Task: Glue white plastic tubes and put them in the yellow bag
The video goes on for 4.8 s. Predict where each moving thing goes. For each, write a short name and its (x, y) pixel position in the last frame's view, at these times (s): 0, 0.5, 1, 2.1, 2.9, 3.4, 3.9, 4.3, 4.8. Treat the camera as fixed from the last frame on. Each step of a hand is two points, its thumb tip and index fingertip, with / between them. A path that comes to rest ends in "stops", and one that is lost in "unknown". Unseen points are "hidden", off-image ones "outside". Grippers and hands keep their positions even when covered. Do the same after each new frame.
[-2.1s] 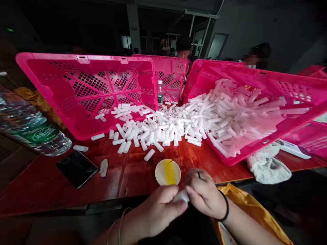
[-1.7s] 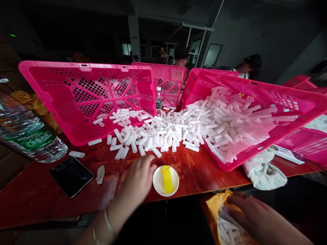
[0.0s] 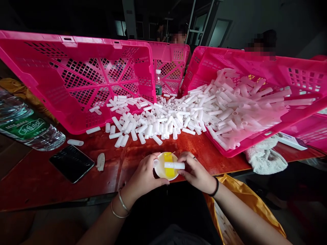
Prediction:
white plastic tube: (190, 131) (190, 131) (190, 131) (187, 130) (172, 159) (172, 166) (175, 167) (173, 168) (177, 168)
translucent plastic tube cap: (119, 141) (119, 141) (119, 141) (119, 138) (153, 163) (156, 163) stops
left hand: (167, 181)/(160, 155) (167, 181)/(161, 155) (157, 170)/(161, 163) (118, 141)/(119, 138) (166, 186)/(158, 154) (165, 183)/(161, 156) (166, 183)/(161, 157) (165, 183)/(161, 157) (155, 169)/(158, 163)
right hand: (179, 169)/(176, 164) (181, 168)/(176, 164) (181, 168)/(180, 163) (193, 132)/(189, 132) (177, 164)/(171, 159) (177, 169)/(173, 168) (179, 171)/(176, 162) (180, 170)/(177, 166) (184, 172)/(182, 166)

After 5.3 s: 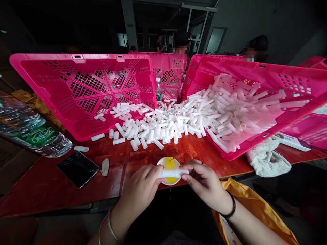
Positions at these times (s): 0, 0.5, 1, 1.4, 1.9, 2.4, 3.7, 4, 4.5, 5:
white plastic tube: (180, 173) (184, 188) hidden hidden hidden hidden hidden hidden hidden hidden
translucent plastic tube cap: (165, 174) (178, 198) hidden hidden hidden hidden hidden hidden hidden hidden
white plastic tube: hidden hidden hidden (176, 141) (175, 163) (176, 171) (174, 175) (176, 171) (186, 193) hidden
translucent plastic tube cap: (119, 141) (119, 141) (119, 140) (120, 141) (152, 167) (160, 169) (156, 170) (159, 171) (180, 201) hidden
left hand: (160, 178)/(163, 168) (183, 187)/(185, 202) (125, 146)/(127, 140) (121, 144)/(121, 140) (156, 175)/(155, 163) (173, 193)/(164, 161) (162, 178)/(159, 166) (159, 174)/(163, 166) (189, 202)/(191, 205) (126, 149)/(136, 145)
right hand: (183, 176)/(180, 171) (181, 175)/(185, 188) unknown

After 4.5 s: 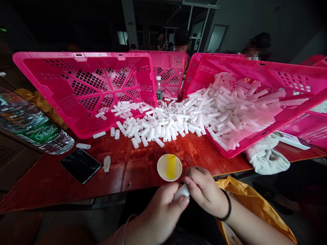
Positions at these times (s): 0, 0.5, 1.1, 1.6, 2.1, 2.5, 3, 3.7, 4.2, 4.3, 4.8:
white plastic tube: hidden hidden (196, 141) (202, 165) (204, 164) (180, 167) (175, 163) (177, 169) (176, 169) (175, 168) (182, 164)
translucent plastic tube cap: (135, 143) (135, 144) (135, 167) (143, 166) (152, 165) (159, 164) (160, 167) (161, 167) (161, 166) (161, 166) (158, 163)
left hand: (188, 197)/(190, 200) (127, 146)/(137, 143) (131, 169)/(137, 165) unknown
right hand: (184, 178)/(186, 189) (195, 143)/(190, 145) (195, 145)/(194, 144) (204, 172)/(201, 165) (207, 167)/(201, 163) (185, 168)/(177, 161) (178, 166)/(174, 162) (181, 171)/(176, 165) (182, 170)/(179, 166) (182, 172)/(178, 170) (187, 170)/(185, 166)

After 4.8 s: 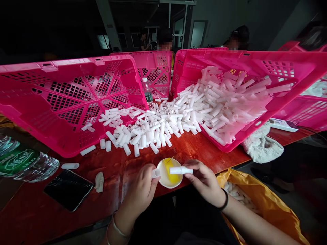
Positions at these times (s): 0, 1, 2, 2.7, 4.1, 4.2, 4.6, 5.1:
white plastic tube: hidden hidden (172, 165) (176, 174) (201, 181) (209, 189) (226, 235) outside
translucent plastic tube cap: hidden (125, 146) (159, 169) (159, 172) (182, 185) (189, 190) (221, 242) (314, 244)
left hand: (158, 177)/(159, 169) (123, 147)/(126, 147) (176, 192)/(162, 164) (172, 189)/(161, 162) (181, 189)/(183, 180) (189, 197)/(191, 191) (233, 244)/outside outside

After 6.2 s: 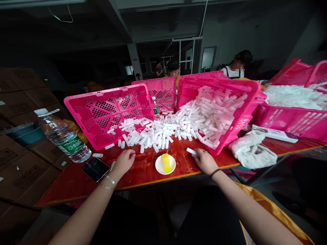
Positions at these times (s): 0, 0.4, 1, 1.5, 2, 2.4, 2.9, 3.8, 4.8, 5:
white plastic tube: (192, 152) (179, 162) (172, 161) (173, 164) (174, 166) (173, 167) (174, 164) hidden hidden hidden
translucent plastic tube cap: (132, 154) (138, 155) (158, 162) (158, 162) (158, 163) (157, 163) (158, 163) hidden hidden hidden
left hand: (136, 155)/(136, 154) (137, 157)/(139, 155) (166, 178)/(160, 157) (167, 178)/(160, 157) (167, 177)/(160, 157) (166, 177)/(160, 157) (156, 165)/(159, 160) (140, 140)/(142, 135) (141, 163)/(144, 158) (141, 162)/(145, 161)
right hand: (194, 155)/(193, 153) (182, 160)/(176, 153) (171, 159)/(169, 157) (172, 163)/(171, 164) (172, 165)/(171, 164) (173, 166)/(170, 163) (172, 162)/(172, 159) (203, 158)/(202, 157) (172, 159)/(167, 158) (171, 160)/(168, 157)

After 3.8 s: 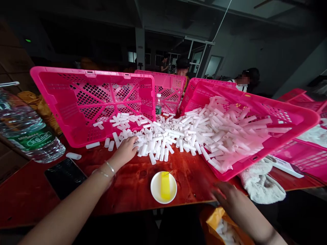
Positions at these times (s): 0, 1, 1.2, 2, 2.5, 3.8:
white plastic tube: hidden (169, 179) (171, 181) (172, 188) (170, 188) (181, 203)
translucent plastic tube cap: hidden (135, 175) (136, 178) (154, 182) (154, 182) (168, 202)
left hand: (135, 146)/(138, 140) (132, 178)/(137, 170) (132, 178)/(137, 177) (163, 202)/(159, 174) (164, 204)/(158, 174) (159, 202)/(166, 194)
right hand: (216, 189)/(212, 186) (175, 182)/(168, 180) (175, 184)/(171, 178) (177, 191)/(172, 184) (177, 192)/(172, 190) (180, 204)/(176, 205)

